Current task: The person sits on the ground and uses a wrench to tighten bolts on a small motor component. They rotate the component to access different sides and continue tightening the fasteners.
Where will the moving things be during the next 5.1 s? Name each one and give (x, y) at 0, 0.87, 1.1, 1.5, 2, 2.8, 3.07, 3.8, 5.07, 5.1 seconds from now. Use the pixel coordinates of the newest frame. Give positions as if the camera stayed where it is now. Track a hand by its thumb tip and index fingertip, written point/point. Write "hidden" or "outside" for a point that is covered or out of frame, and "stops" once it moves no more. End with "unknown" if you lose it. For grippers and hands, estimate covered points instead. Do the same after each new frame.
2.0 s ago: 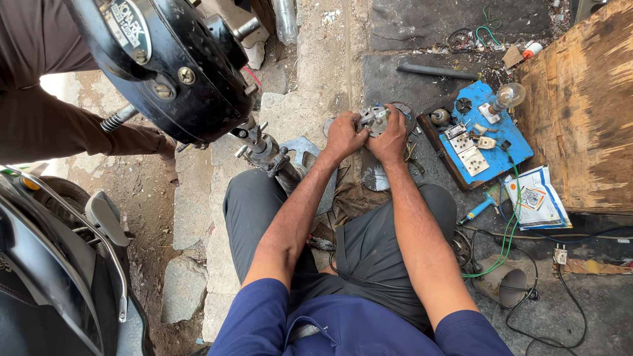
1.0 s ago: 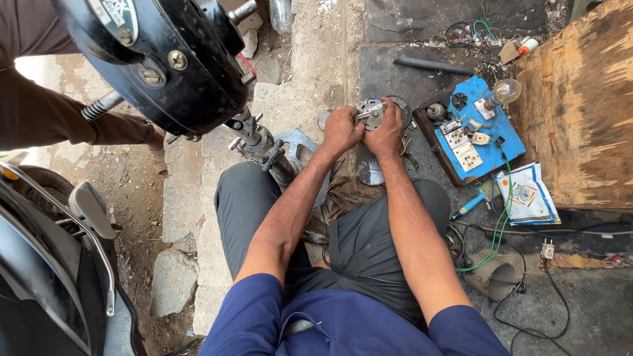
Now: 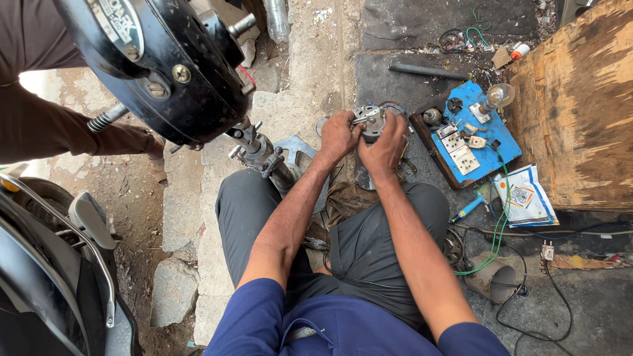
small steel wrench: (363, 119) (362, 127) (362, 128) (361, 130) (363, 138) (356, 119) (357, 122) (361, 131) hidden hidden
left hand: (363, 127)/(352, 124) (362, 134)/(354, 128) (359, 137)/(354, 129) (359, 133)/(352, 130) (358, 139)/(354, 128) (358, 132)/(351, 123) (355, 137)/(350, 127) (363, 136)/(356, 128) stops
right hand: (362, 136)/(389, 117) (372, 137)/(358, 140) (371, 137)/(358, 141) (374, 137)/(357, 141) (373, 143)/(357, 145) (373, 137)/(356, 141) (370, 140)/(358, 139) (377, 139)/(360, 143) (373, 144)/(360, 145) (372, 142)/(358, 144)

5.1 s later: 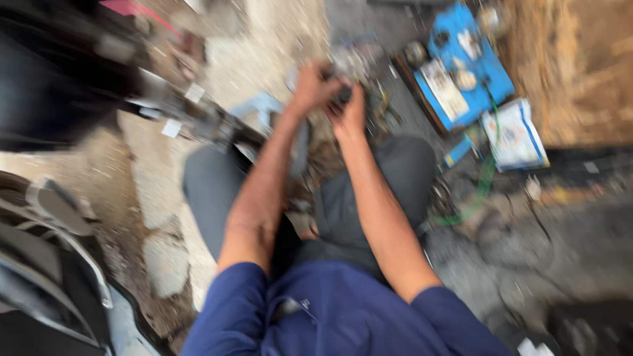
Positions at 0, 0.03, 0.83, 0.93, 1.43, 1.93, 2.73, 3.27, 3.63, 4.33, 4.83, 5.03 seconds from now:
small steel wrench: hidden hidden (331, 67) (329, 65) (331, 61) (335, 71) (337, 73) (339, 74) (335, 69) (362, 93) (318, 67) (320, 83)
left hand: (343, 82)/(328, 77) (341, 79)/(328, 74) (335, 74)/(331, 70) (337, 72)/(330, 69) (336, 70)/(330, 66) (338, 78)/(331, 67) (340, 80)/(331, 76) (343, 81)/(330, 76) (335, 77)/(332, 68) (362, 99)/(362, 86) (327, 77)/(321, 68) (321, 91)/(321, 72)
right hand: (355, 84)/(341, 86) (354, 82)/(339, 85) (352, 79)/(334, 87) (351, 79)/(334, 86) (350, 78)/(335, 85) (353, 81)/(338, 86) (354, 84)/(338, 89) (354, 85)/(337, 90) (350, 84)/(332, 91) (385, 86)/(366, 88) (399, 71)/(393, 75) (393, 66)/(401, 67)

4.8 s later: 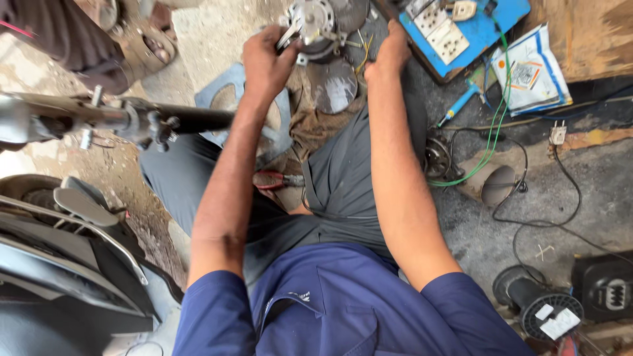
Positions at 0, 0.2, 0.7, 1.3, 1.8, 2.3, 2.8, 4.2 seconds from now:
small fan motor with blades: (316, 22) (316, 22) (318, 41) (322, 38) (312, 37) (318, 39) (317, 34) (337, 12)
small steel wrench: (289, 35) (297, 52) (308, 44) (314, 46) (279, 40) hidden hidden (305, 80)
left hand: (300, 45)/(292, 35) (299, 62)/(295, 40) (317, 55)/(311, 45) (323, 54)/(319, 43) (286, 34)/(285, 48) (303, 49)/(305, 56) (307, 50)/(306, 48) (316, 75)/(300, 81)
right hand: (393, 20)/(388, 26) (380, 17)/(390, 17) (323, 44)/(329, 34) (373, 35)/(388, 23) (310, 56)/(316, 42) (331, 23)/(335, 31) (325, 19)/(325, 26) (357, 0)/outside

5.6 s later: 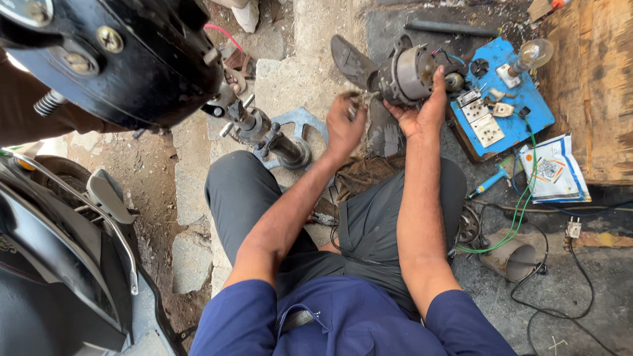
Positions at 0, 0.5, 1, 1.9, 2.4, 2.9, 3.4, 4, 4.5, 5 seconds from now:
small fan motor with blades: (410, 74) (420, 94) (428, 110) (407, 100) (411, 99) (411, 96) (419, 89) (405, 94) (421, 92) (445, 90)
small steel wrench: (352, 109) (370, 118) (384, 126) (393, 133) stops
left hand: (363, 108)/(358, 100) (336, 87)/(341, 98) (373, 135)/(376, 118) (390, 95)/(391, 76) (380, 87)/(390, 78) (371, 106)/(389, 72) (370, 99)/(368, 88) (375, 99)/(374, 92) (367, 98)/(366, 100) (367, 114)/(369, 109)

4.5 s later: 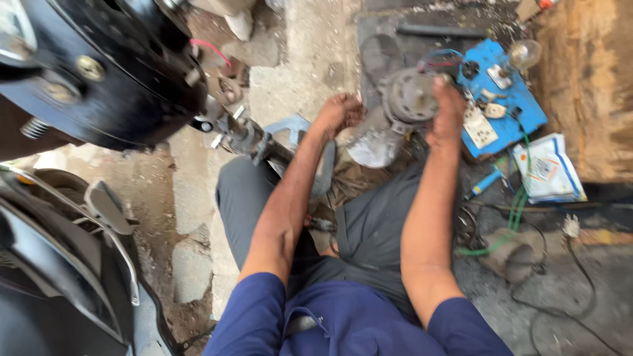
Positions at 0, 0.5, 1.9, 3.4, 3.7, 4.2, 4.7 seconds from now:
small fan motor with blades: (412, 97) (436, 94) (417, 103) (356, 99) (357, 97) (370, 98) (403, 100)
left hand: (360, 104)/(360, 106) (362, 120)/(364, 114) (382, 85)/(375, 85) (338, 80)/(345, 82) (338, 80)/(342, 80) (366, 107)/(354, 70) (411, 132)/(377, 74)
right hand: (440, 85)/(433, 83) (469, 79)/(461, 80) (439, 87)/(433, 87) (384, 98)/(389, 79) (376, 102)/(384, 78) (433, 100)/(371, 98) (426, 108)/(407, 93)

